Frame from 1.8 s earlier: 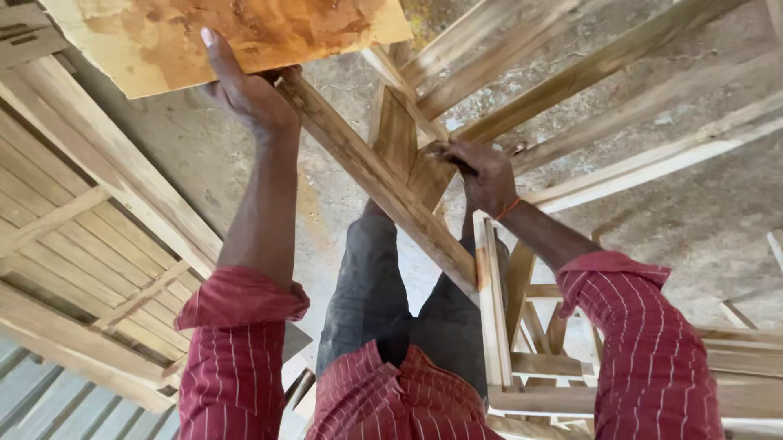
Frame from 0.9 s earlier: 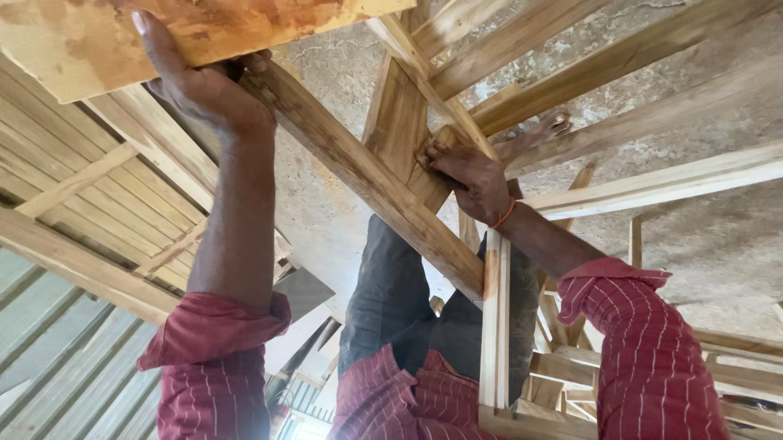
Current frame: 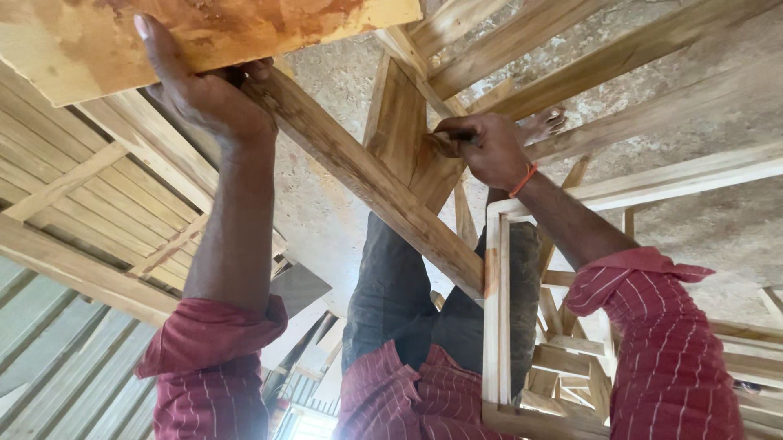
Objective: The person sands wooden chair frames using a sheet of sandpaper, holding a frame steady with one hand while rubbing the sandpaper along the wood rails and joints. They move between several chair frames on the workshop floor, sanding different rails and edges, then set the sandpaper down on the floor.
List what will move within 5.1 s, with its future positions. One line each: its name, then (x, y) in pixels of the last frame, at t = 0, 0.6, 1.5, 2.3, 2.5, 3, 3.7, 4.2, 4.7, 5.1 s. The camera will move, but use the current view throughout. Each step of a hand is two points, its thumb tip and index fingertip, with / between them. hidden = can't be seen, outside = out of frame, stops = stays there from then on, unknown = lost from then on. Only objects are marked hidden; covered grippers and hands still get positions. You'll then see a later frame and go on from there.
putty-stained flat board: (202, 29) (207, 26) (205, 34) (207, 28) (211, 27) (207, 2) (211, 15) (212, 11) (218, 19) (213, 11)
black-handled putty scraper: (450, 138) (448, 170) (441, 148) (457, 146) (442, 159) (451, 173) (435, 171) (474, 127) (438, 146) (462, 161)
left hand: (139, 25)/(167, 12) (143, 27)/(164, 22) (148, 20)/(195, 5) (148, 12)/outside (151, 16)/(172, 2) (150, 0)/outside (153, 12)/outside (148, 11)/(173, 7) (150, 21)/outside outside
right hand: (461, 142)/(440, 127) (460, 171)/(442, 159) (445, 155)/(435, 141) (463, 160)/(448, 148) (446, 164)/(437, 154) (453, 175)/(444, 166) (445, 178)/(421, 162) (471, 137)/(461, 121) (448, 154)/(431, 138) (463, 163)/(450, 151)

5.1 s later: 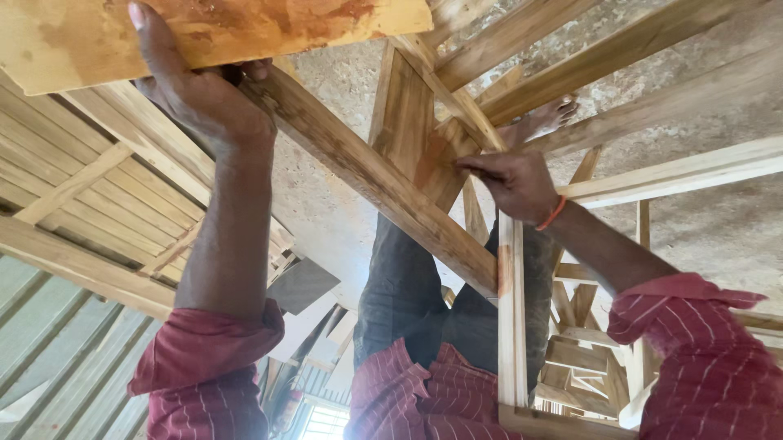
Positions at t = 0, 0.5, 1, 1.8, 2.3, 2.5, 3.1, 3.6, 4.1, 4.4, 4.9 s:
putty-stained flat board: (210, 27) (213, 38) (210, 33) (219, 39) outside outside outside (301, 160) outside outside outside
black-handled putty scraper: (472, 169) (455, 133) (441, 175) (503, 127) (646, 97) (673, 363) (410, 387) (405, 389) (389, 376) (376, 362) (363, 347)
left hand: (143, 22)/(150, 10) (146, 32)/(156, 11) (148, 33)/(167, 13) (143, 24)/(170, 25) outside outside outside (200, 232)/(286, 119) outside outside (379, 439)/outside
right hand: (474, 171)/(460, 158) (465, 136)/(444, 121) (457, 182)/(432, 163) (501, 126)/(492, 110) (693, 92)/(713, 84) (661, 360)/(677, 336) (406, 393)/(423, 385) (403, 397)/(422, 388) (388, 381)/(398, 378) (374, 366)/(386, 363) (362, 353)/(371, 349)

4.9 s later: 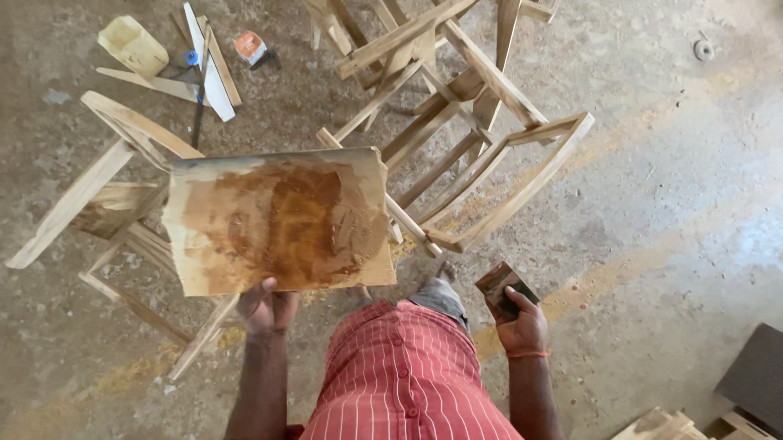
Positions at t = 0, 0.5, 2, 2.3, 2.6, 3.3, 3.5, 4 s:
putty-stained flat board: (281, 222) (421, 209) (624, 43) (639, 33) (630, 21) (581, 13) (575, 17) (555, 28)
black-handled putty scraper: (504, 290) (633, 288) outside outside outside outside outside outside
left hand: (269, 283)/(262, 246) (387, 258)/(392, 216) (653, 110)/(635, 92) (681, 92)/(657, 77) (665, 84)/(645, 63) (611, 78)/(594, 60) (609, 79)/(591, 59) (587, 69)/(563, 62)
right hand: (511, 290)/(509, 278) (643, 284)/(639, 275) outside outside outside outside outside outside

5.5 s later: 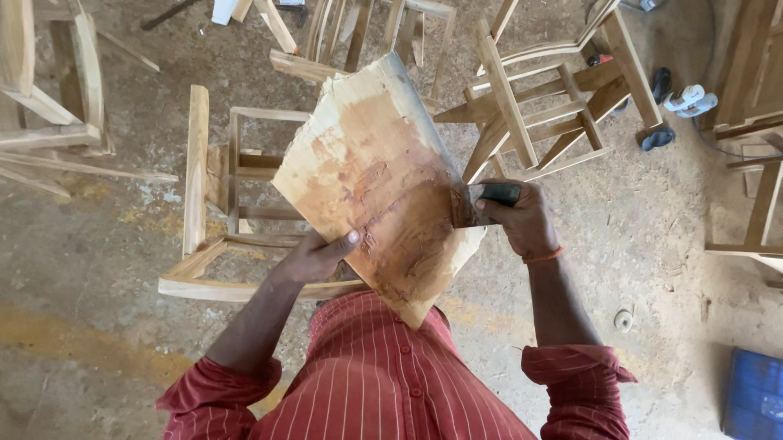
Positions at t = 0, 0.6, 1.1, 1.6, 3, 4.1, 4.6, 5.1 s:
putty-stained flat board: (377, 186) (372, 187) (382, 183) (384, 181) (445, 169) (444, 142) (418, 154) (395, 156)
black-handled putty scraper: (481, 200) (442, 231) (414, 254) (426, 197) (479, 196) (491, 165) (462, 181) (440, 193)
left hand: (354, 236)/(369, 215) (354, 233)/(367, 219) (359, 225)/(376, 213) (359, 222)/(374, 208) (430, 210)/(437, 226) (432, 196)/(432, 184) (407, 199)/(418, 196) (388, 200)/(384, 180)
right hand: (480, 203)/(479, 187) (439, 234)/(435, 220) (411, 258)/(406, 244) (421, 201)/(418, 187) (477, 202)/(468, 190) (490, 173)/(480, 163) (460, 186)/(452, 179) (437, 198)/(426, 189)

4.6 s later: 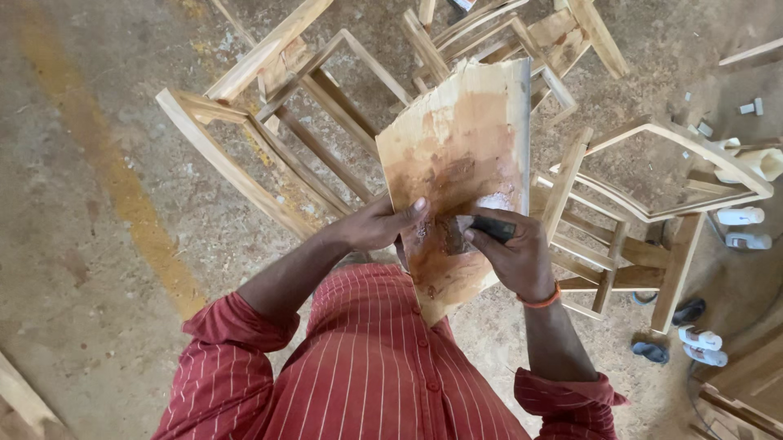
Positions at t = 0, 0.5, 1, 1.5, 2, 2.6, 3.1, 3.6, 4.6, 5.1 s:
putty-stained flat board: (456, 181) (437, 166) (405, 142) (419, 132) (385, 147) (222, 218) (254, 284) (253, 309) hidden hidden
black-handled putty scraper: (472, 231) (446, 224) (413, 198) (436, 177) (437, 142) (452, 129) (421, 146) (395, 173) (404, 186) (410, 188)
left hand: (417, 206)/(428, 216) (401, 193)/(413, 180) (381, 166)/(406, 177) (398, 152)/(410, 156) (365, 163)/(378, 166) (229, 274)/(236, 244) (272, 317)/(275, 289) (264, 316)/(269, 311) unknown
right hand: (467, 234)/(466, 223) (441, 227)/(438, 212) (425, 198)/(416, 187) (442, 176)/(428, 172) (440, 140)/(427, 137) (458, 128)/(444, 116) (424, 148)/(419, 146) (401, 170)/(390, 175) (410, 185)/(398, 190) (417, 181)/(405, 189)

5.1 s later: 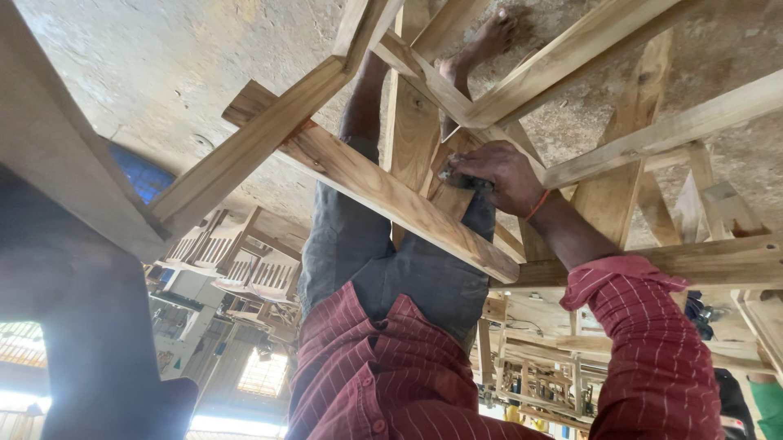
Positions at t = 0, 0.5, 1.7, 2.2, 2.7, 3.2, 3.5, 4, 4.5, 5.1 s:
black-handled putty scraper: (456, 174) (480, 121) (445, 190) (491, 155) (447, 183) (458, 190) (448, 202) (484, 133) (452, 165) (439, 191)
right hand: (468, 185)/(453, 166) (485, 132)/(467, 112) (473, 193)/(447, 179) (493, 163)/(480, 152) (457, 186)/(436, 180) (480, 193)/(459, 191) (456, 212)/(441, 208) (488, 140)/(471, 121) (455, 168)/(436, 155) (458, 199)/(439, 187)

